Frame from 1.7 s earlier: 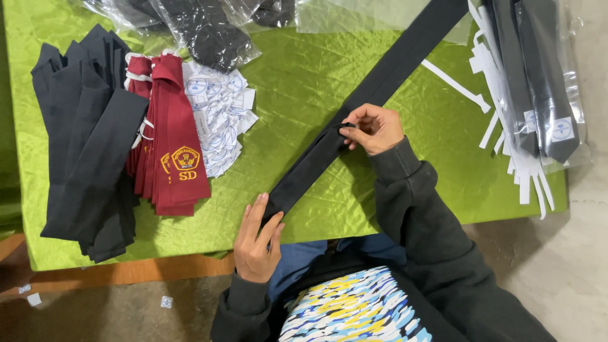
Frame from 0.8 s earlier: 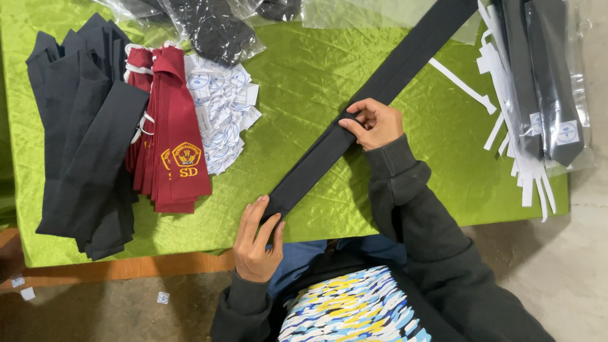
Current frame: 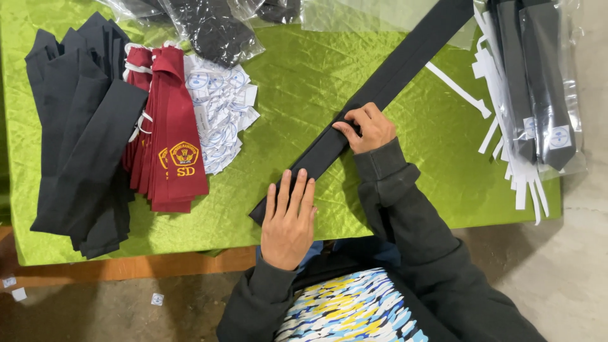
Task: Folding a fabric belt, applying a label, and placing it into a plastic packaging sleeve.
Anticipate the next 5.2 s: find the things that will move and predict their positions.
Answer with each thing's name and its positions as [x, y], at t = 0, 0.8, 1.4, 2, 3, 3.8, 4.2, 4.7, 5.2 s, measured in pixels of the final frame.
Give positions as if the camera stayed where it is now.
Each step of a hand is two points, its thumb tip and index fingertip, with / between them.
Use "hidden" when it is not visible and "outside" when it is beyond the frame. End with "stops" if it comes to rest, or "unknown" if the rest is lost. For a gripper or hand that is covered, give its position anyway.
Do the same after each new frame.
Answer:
black fabric tie: [364, 102] [364, 107] [365, 106] [364, 105] [364, 112] [365, 139] [367, 96] [358, 97] [364, 95]
left hand: [314, 204]/[312, 179] [312, 213]/[309, 183] [315, 214]/[308, 185] [286, 240]/[271, 212] [269, 215]/[234, 189] [340, 203]/[331, 149] [363, 88]/[348, 33] [349, 99]/[343, 61] [358, 139]/[368, 118]
right hand: [335, 121]/[349, 119] [300, 218]/[292, 177] [322, 169]/[324, 130] [327, 155]/[334, 118] [323, 157]/[334, 118] [342, 194]/[333, 180] [346, 151]/[351, 141] [348, 150]/[370, 126] [348, 147]/[356, 128]

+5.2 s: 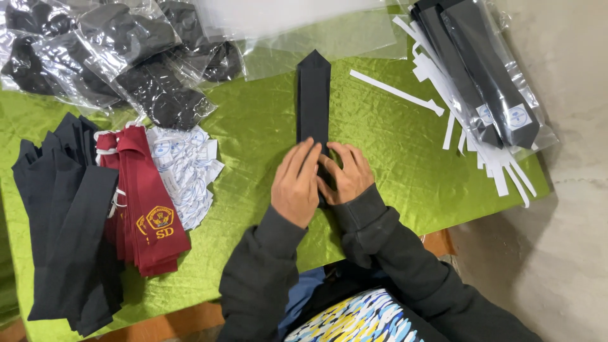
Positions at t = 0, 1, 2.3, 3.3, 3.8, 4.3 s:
left hand: [316, 167]/[321, 147] [349, 218]/[344, 192] [320, 208]/[313, 191] [313, 199]/[294, 184] stops
right hand: [317, 174]/[318, 156] [310, 145]/[298, 112] [308, 122]/[299, 91] [306, 120]/[296, 94] [305, 96]/[309, 79] [311, 75]/[315, 80]

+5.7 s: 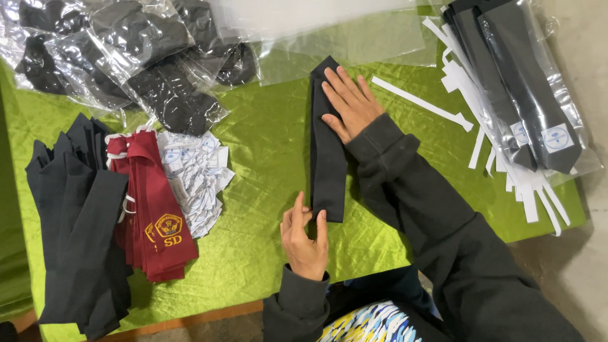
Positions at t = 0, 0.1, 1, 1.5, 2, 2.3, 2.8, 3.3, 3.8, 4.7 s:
black fabric tie: [328, 143] [327, 142] [322, 141] [322, 142] [322, 144] [320, 142] [318, 141] [323, 141] [325, 140] [331, 129]
left hand: [321, 214]/[301, 196] [321, 213]/[300, 195] [323, 214]/[322, 201] [331, 239]/[326, 215] [325, 214]/[288, 196] [319, 205]/[317, 184] [310, 151]/[308, 138] [317, 112]/[306, 99] [314, 115]/[290, 80] [329, 122]/[320, 99]
right hand: [323, 114]/[322, 82] [327, 118]/[318, 86] [301, 145]/[302, 98] [308, 123]/[308, 86] [305, 124]/[305, 87] [304, 120]/[305, 85] [320, 107]/[314, 89] [323, 105]/[337, 64] [328, 98]/[345, 91] [337, 92]/[345, 69]

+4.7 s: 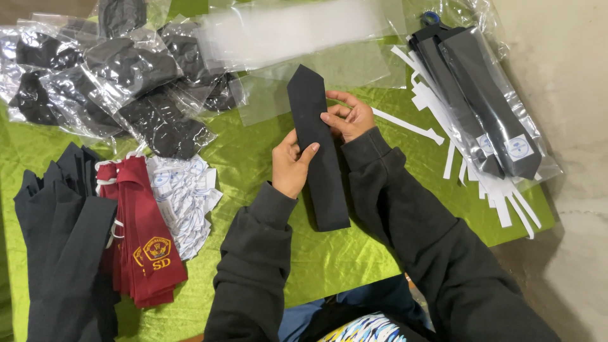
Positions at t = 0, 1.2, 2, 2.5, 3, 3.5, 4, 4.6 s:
black fabric tie: [319, 149] [317, 163] [316, 172] [317, 165] [317, 171] [316, 168] [315, 171] [318, 174]
left hand: [317, 143]/[307, 122] [323, 244]/[325, 227] [325, 253]/[330, 241] [328, 249]/[316, 228] [329, 252]/[329, 245] [321, 250]/[326, 243] [325, 251]/[327, 240] [335, 256]/[332, 245]
right hand: [323, 115]/[330, 94] [318, 115]/[314, 109] [313, 114]/[343, 125] stops

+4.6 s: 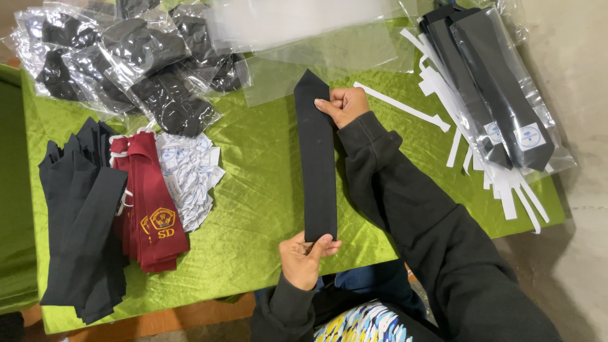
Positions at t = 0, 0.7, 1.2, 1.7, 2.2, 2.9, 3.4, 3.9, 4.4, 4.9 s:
black fabric tie: [317, 157] [315, 155] [315, 176] [314, 166] [323, 163] [320, 166] [322, 178] [322, 179] [318, 177] [314, 170]
left hand: [330, 237]/[328, 227] [297, 232]/[292, 215] [301, 128]/[295, 113] [304, 133]/[288, 114] [310, 149]/[297, 124] [315, 146]/[308, 126] [310, 144]/[298, 119] [311, 144]/[304, 121] [273, 128]/[280, 123] [219, 160]/[208, 151]
right hand: [316, 100]/[344, 110] [314, 102]/[340, 111] [305, 125]/[305, 124] [309, 126]/[313, 128] [321, 100]/[330, 117] [316, 102]/[329, 122] [321, 105]/[320, 118] [316, 118]/[328, 129] [310, 117]/[319, 129] [309, 111]/[321, 124]

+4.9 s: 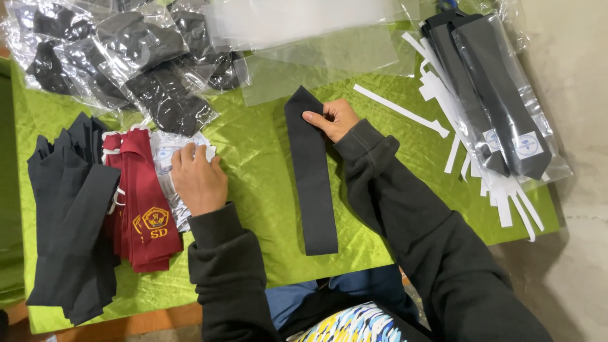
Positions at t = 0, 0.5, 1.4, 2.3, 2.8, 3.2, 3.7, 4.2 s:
white label with blue logo: hidden hidden [311, 134] [306, 124] [302, 118] [301, 114] [301, 116] [305, 120]
plain white square label: hidden hidden [315, 126] [310, 109] [324, 96] [307, 130] stops
left hand: [215, 160]/[204, 149] [195, 142]/[195, 143] [304, 118]/[310, 123] [308, 118]/[304, 113] [298, 119]/[301, 118] [295, 117]/[304, 121] [297, 119]/[306, 120] [295, 119]/[309, 134]
right hand: [308, 113]/[319, 126] [310, 111]/[319, 124] [308, 112]/[310, 111] [311, 110]/[317, 111] [324, 102]/[328, 104] [303, 136]/[307, 131] [303, 129]/[304, 129] [317, 111]/[322, 93]

